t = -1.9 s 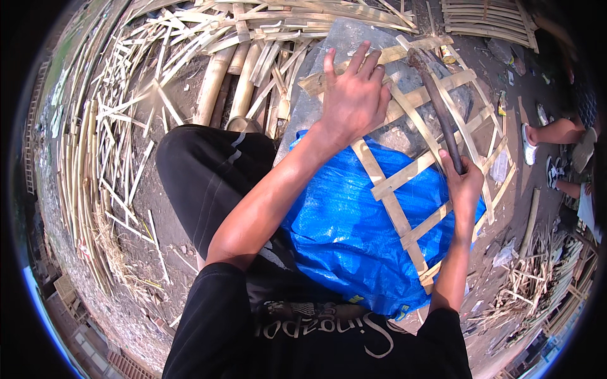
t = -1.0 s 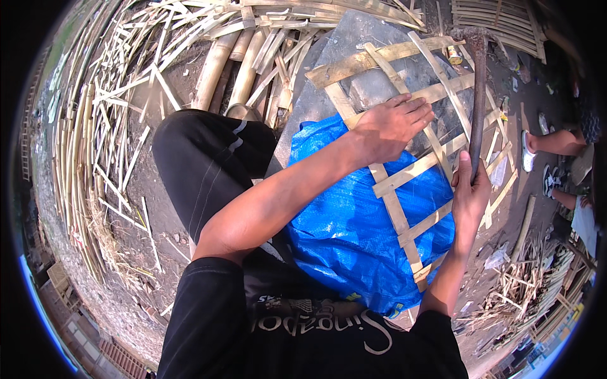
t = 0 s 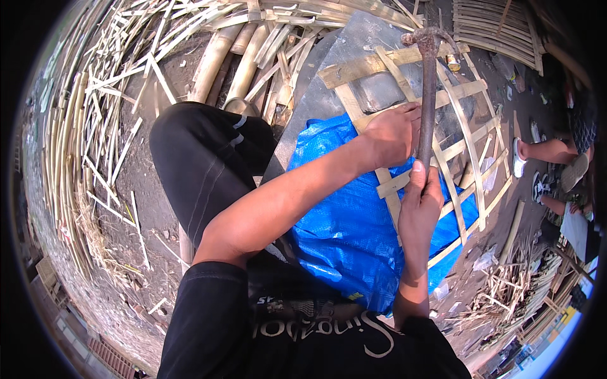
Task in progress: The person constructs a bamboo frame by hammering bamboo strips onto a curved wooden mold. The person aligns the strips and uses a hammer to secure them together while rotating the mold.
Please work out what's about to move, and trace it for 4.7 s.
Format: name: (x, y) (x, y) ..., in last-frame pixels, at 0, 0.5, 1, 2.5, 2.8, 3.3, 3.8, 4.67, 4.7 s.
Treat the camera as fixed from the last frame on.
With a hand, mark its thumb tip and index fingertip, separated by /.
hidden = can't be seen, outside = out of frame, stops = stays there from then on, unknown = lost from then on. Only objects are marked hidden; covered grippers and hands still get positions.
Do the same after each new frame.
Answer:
rusty claw hammer: (428, 106) (441, 128) (383, 122) (466, 112) (452, 112) (432, 107) (444, 108) (430, 120) (437, 113)
right hand: (417, 164)/(412, 175) (420, 170)/(396, 190) (373, 139)/(345, 150) (439, 165)/(423, 183) (425, 171)/(411, 185) (423, 159)/(408, 178) (431, 162)/(417, 181) (465, 153)/(478, 149) (467, 147)/(480, 144)

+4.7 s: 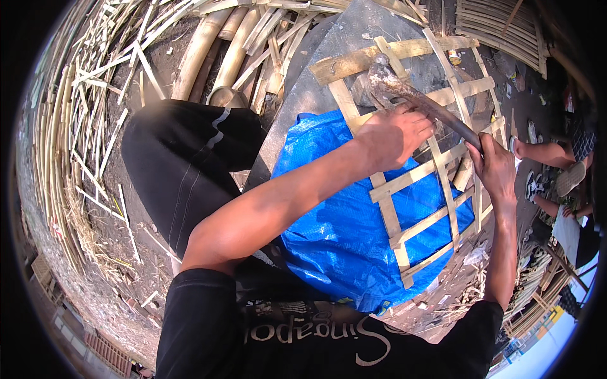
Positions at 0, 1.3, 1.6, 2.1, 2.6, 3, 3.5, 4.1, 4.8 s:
rusty claw hammer: (436, 110) (435, 93) (439, 89) (451, 97) (461, 102) (477, 108) (433, 109) (513, 116) (473, 107)
right hand: (466, 148)/(480, 146) (457, 139)/(467, 138) (461, 134)/(469, 137) (451, 157)/(441, 176) (444, 162)/(432, 182) (450, 176)/(436, 195) (437, 169)/(428, 187) (464, 167)/(445, 185) (447, 166)/(430, 189)

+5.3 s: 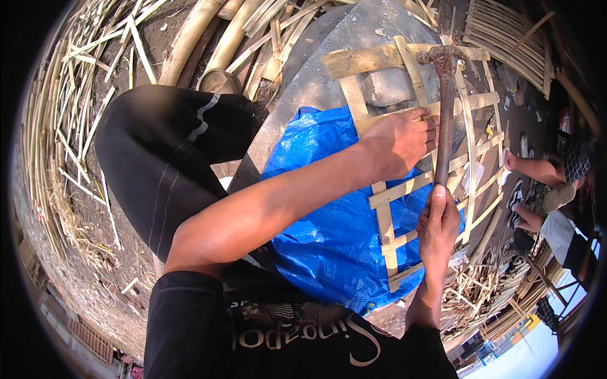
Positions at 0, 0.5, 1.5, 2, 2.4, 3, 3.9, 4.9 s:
rusty claw hammer: (446, 123) (454, 104) (493, 120) (492, 190) (472, 202) (464, 257) (457, 248) (454, 69)
bamboo lattice frame: (434, 152) (433, 150) (436, 155) (441, 161) (426, 158) (438, 165) (434, 166) outside
left hand: (416, 151)/(432, 137) (417, 151)/(438, 134) (414, 154)/(439, 135) (415, 80)/(396, 45) (396, 47)/(341, 39) (367, 43)/(310, 56) (337, 22)/(299, 67) outside/(140, 9)
right hand: (442, 187)/(428, 208) (454, 175)/(439, 197) (463, 175)/(440, 196) (459, 216)/(440, 224) (440, 225)/(423, 232) (437, 248)/(429, 253) (427, 252)/(424, 261) (408, 86)/(411, 96)

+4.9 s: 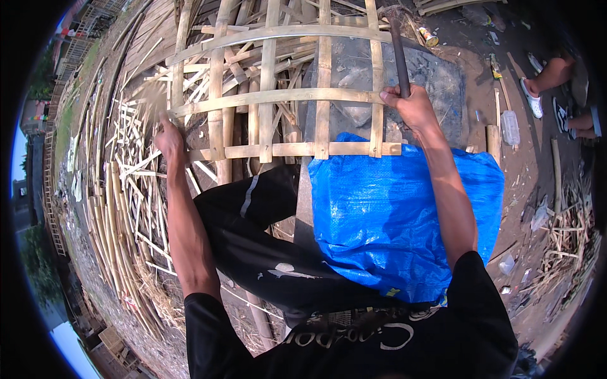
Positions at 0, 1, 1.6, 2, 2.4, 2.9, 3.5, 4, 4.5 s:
rusty claw hammer: (399, 55) (394, 50) (396, 62) (403, 55) (400, 78) (422, 102) stops
bamboo lattice frame: (268, 66) (269, 69) (276, 65) (281, 68) (297, 61) (309, 62) (315, 63) (316, 60) (286, 66)
left hand: (162, 109)/(178, 129) (176, 107)/(185, 129) (337, 84)/(311, 63) (375, 132)/(345, 78) (372, 139)/(346, 79) (362, 137)/(346, 81) (362, 136)/(345, 81) (365, 137)/(343, 83) (357, 116)/(348, 83)
right hand: (380, 93)/(388, 99) (368, 79)/(387, 93) (366, 80)/(377, 93) (401, 78)/(408, 99) (418, 103)/(428, 102) (410, 180)/(412, 178) (410, 186)/(411, 185) (413, 168)/(409, 162) (415, 143)/(417, 143)

